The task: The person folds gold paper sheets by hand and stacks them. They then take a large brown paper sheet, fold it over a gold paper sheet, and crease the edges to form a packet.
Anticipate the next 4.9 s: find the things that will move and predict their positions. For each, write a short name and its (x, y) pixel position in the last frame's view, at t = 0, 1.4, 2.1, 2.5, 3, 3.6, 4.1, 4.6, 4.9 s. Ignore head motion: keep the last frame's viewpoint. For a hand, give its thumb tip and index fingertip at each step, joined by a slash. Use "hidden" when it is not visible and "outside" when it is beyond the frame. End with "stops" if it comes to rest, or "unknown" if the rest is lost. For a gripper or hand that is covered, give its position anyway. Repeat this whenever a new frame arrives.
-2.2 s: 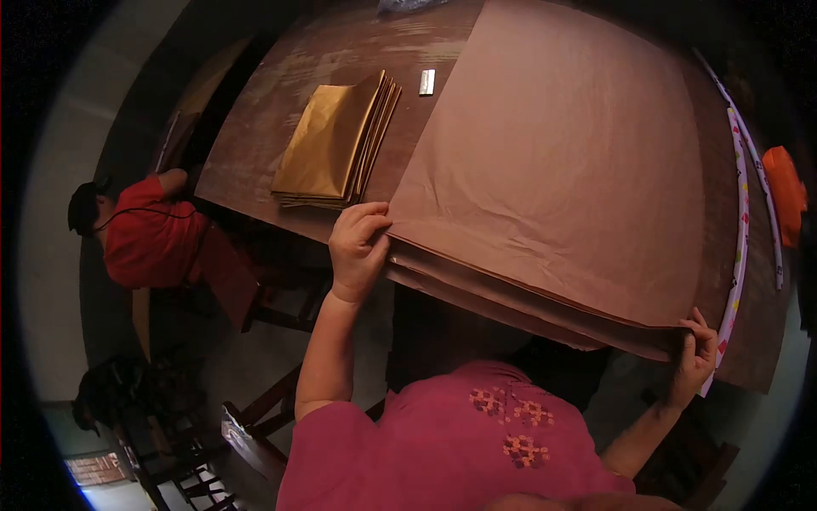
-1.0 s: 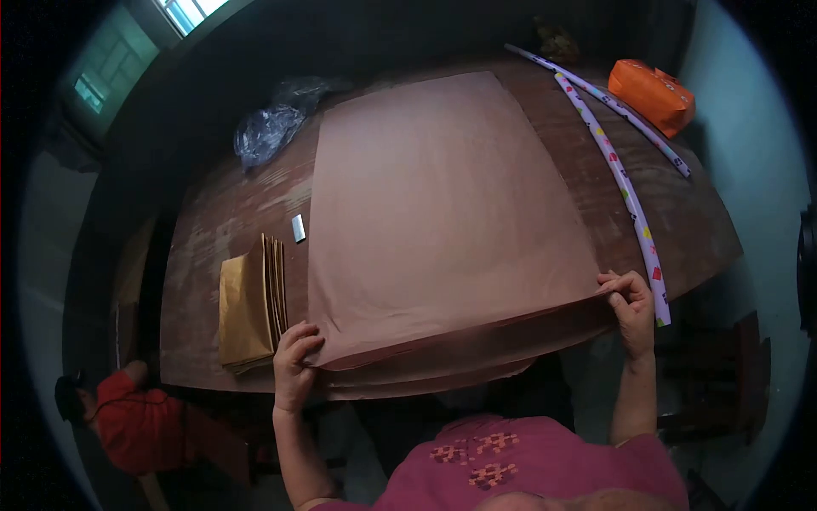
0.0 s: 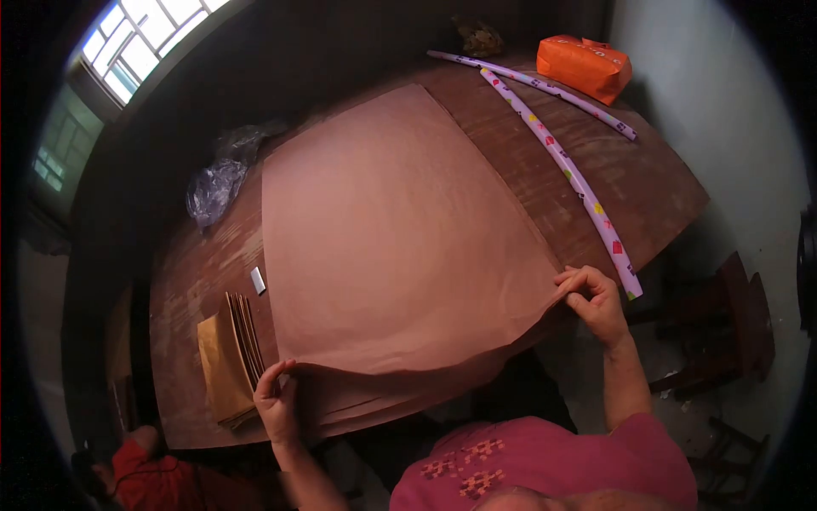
large brown-backed gold paper sheets: (396, 236) (411, 254) (406, 243) (407, 243) (406, 242) (402, 250) (399, 247) (385, 244) (380, 258)
thick purple patterned roll: (571, 172) (571, 172) (571, 172) (571, 172) (571, 172) (571, 172) (571, 172) (571, 172) (538, 138)
left hand: (290, 376)/(287, 367) (314, 420)/(319, 419) (322, 415)/(323, 411) stops
right hand: (568, 295)/(567, 294) (504, 152)/(506, 153) (465, 133)/(474, 132) (471, 131)/(476, 132) (467, 122)/(475, 122) (467, 122)/(471, 123) (454, 117)/(475, 122) (461, 119)/(476, 120) (524, 132)/(536, 123)

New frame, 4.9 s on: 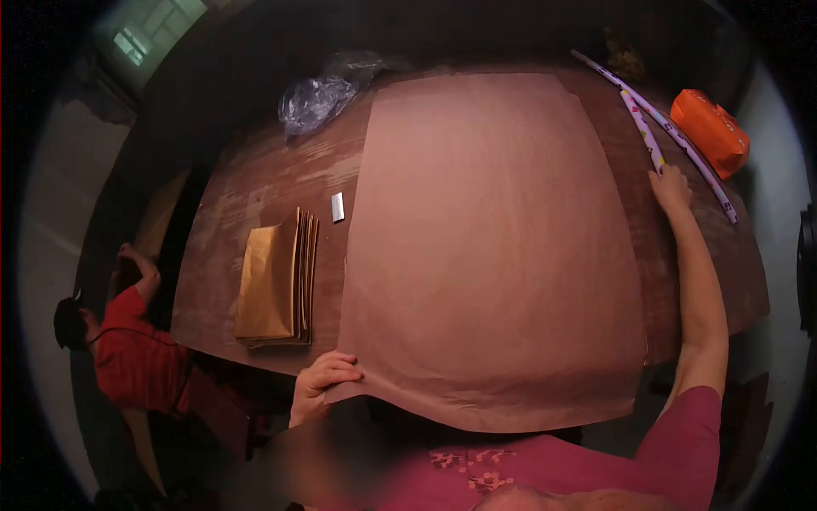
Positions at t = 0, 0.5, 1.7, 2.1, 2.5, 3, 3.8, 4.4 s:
large brown-backed gold paper sheets: (492, 236) (483, 256) (507, 278) (501, 233) (481, 236) (471, 243) (471, 238) (460, 301)
thick purple patterned roll: (666, 185) (695, 216) (516, 239) (667, 235) stops
left hand: (358, 390)/(358, 377) (353, 393)/(354, 385) (315, 302)/(321, 294) (350, 230)/(354, 226) (372, 233)/(374, 231) (379, 242)/(381, 239) (338, 240)/(340, 234) (319, 318)/(317, 309)
right hand: (650, 172)/(662, 167) (686, 209)/(695, 204) (536, 238)/(526, 215) (525, 125)/(520, 122) (495, 105)/(488, 95) (495, 104)/(494, 98) (520, 112)/(515, 107) (595, 184)/(587, 182)

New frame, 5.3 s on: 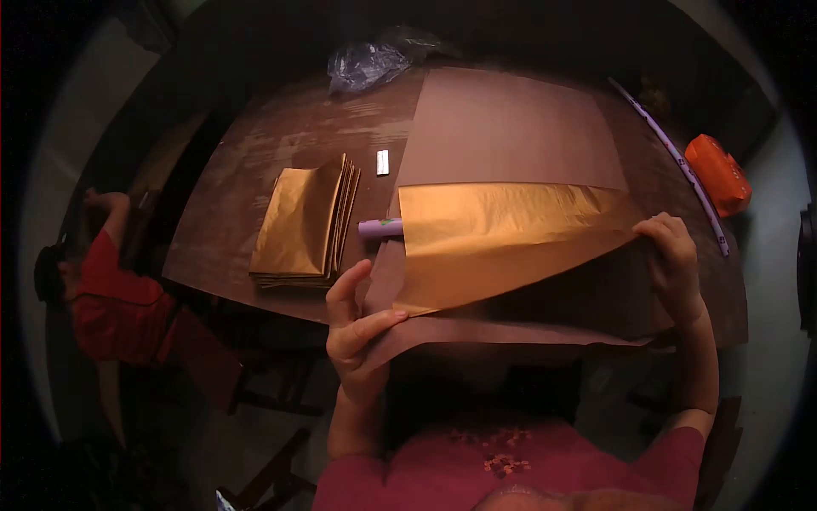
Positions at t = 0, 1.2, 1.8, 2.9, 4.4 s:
large brown-backed gold paper sheets: (517, 262) (551, 267) (571, 271) (566, 289) (532, 315)
left hand: (409, 336)/(404, 315) (434, 219)/(441, 212) (399, 232)/(423, 229) (471, 235)/(469, 235) (450, 272)/(454, 258)
right hand: (649, 242)/(643, 234) (664, 290)/(656, 287) (652, 337)/(652, 334) (637, 293)/(629, 244) (534, 257)/(529, 243)

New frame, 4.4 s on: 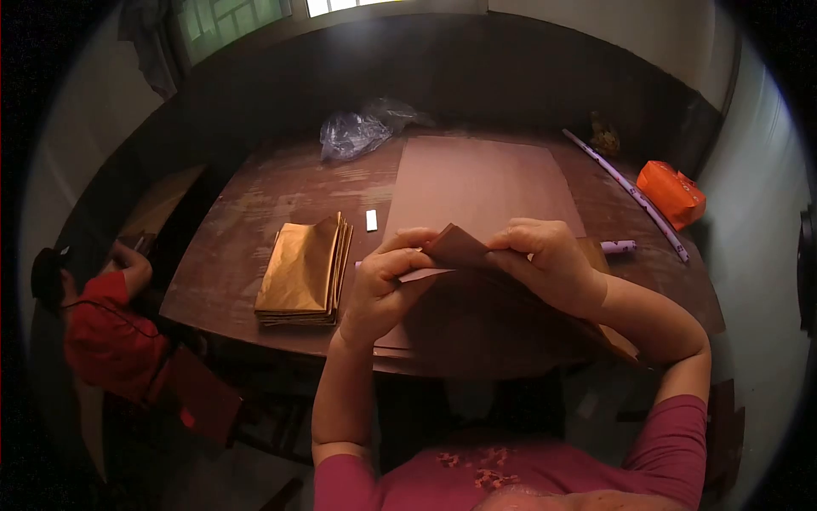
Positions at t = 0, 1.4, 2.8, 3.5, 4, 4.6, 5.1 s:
large brown-backed gold paper sheets: (498, 300) (502, 295) (501, 273) (497, 252) (506, 255) (511, 256) (513, 260)
left hand: (437, 277)/(438, 267) (439, 254)/(445, 243) (429, 208)/(433, 197) (429, 181)/(439, 178) (441, 180)/(448, 184) (450, 187)/(461, 185) (451, 195)/(463, 187)
right hand: (493, 258)/(489, 249) (492, 242)/(496, 207) (498, 212)/(489, 207) (504, 187)/(498, 191) (511, 183)/(506, 186) (515, 186)/(509, 190) (508, 192)/(503, 193)

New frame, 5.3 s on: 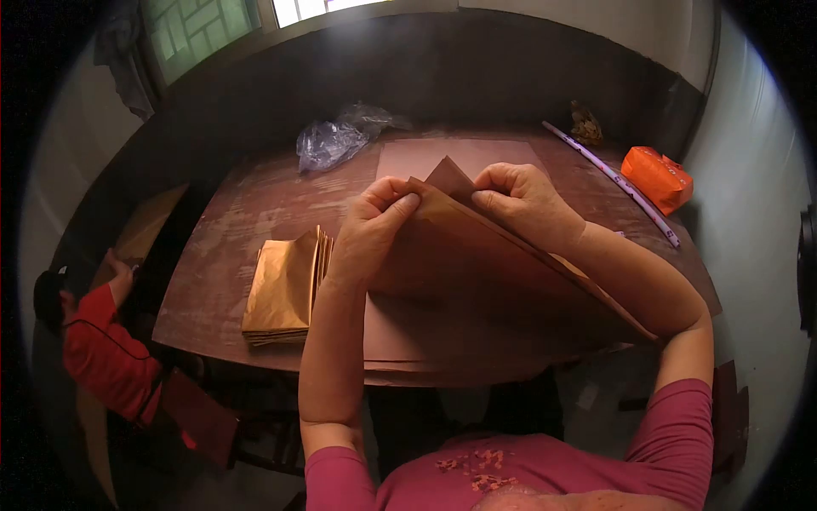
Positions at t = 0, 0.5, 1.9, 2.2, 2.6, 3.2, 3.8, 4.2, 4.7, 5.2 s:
large brown-backed gold paper sheets: (492, 268) (500, 271) (496, 280) (492, 280) (492, 282) (491, 282) (495, 287) stops
left hand: (414, 199)/(423, 185) (408, 196)/(417, 182) (408, 225)/(407, 207) (406, 218)/(403, 206) (409, 227)/(409, 202) (410, 223)/(400, 211) (416, 235)/(424, 217) (415, 240)/(419, 227) stops
right hand: (476, 197)/(472, 200) (480, 198)/(475, 200) (467, 214)/(462, 217) (463, 218)/(456, 219) (466, 218)/(461, 221) (463, 222)/(455, 223) (465, 224)/(454, 223) (465, 230)/(447, 219) (468, 236)/(438, 220) (466, 232)/(441, 228)

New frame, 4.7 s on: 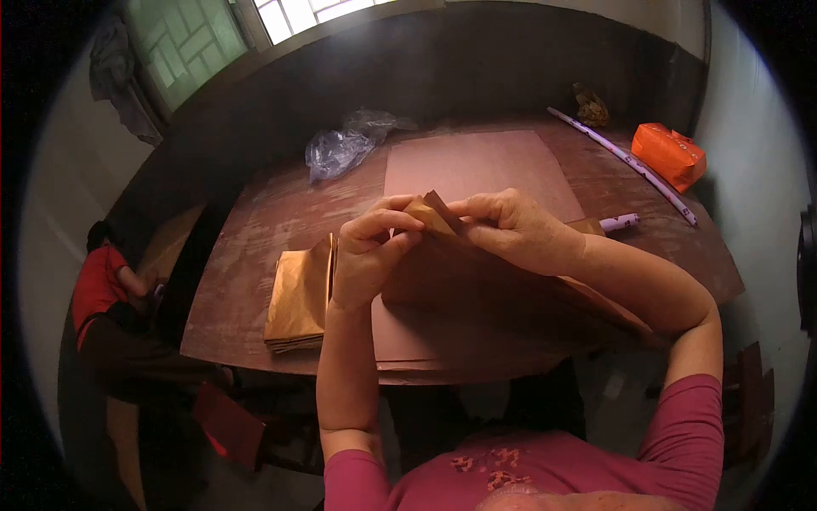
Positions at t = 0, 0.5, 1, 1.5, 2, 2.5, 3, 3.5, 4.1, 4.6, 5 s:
large brown-backed gold paper sheets: (500, 284) (497, 285) (492, 286) (492, 287) (494, 286) (497, 284) (498, 281) (510, 293) (522, 288) (504, 290) (505, 290)
left hand: (417, 240)/(419, 228) (415, 240)/(418, 228) (412, 240)/(419, 225) (412, 241)/(416, 228) (417, 236)/(424, 224) (424, 235)/(434, 222) (428, 251)/(401, 210) (438, 290)/(422, 253) (419, 259)/(421, 251) (423, 237)/(422, 225) (420, 233)/(421, 225)
right hand: (466, 233)/(436, 219) (464, 229)/(439, 227) (459, 232)/(434, 233) (459, 233)/(432, 229) (459, 231)/(439, 235) (452, 227)/(442, 235) (454, 223)/(438, 226) (457, 232)/(444, 235) (449, 239)/(444, 246) (462, 239)/(447, 239) (466, 243)/(446, 239)

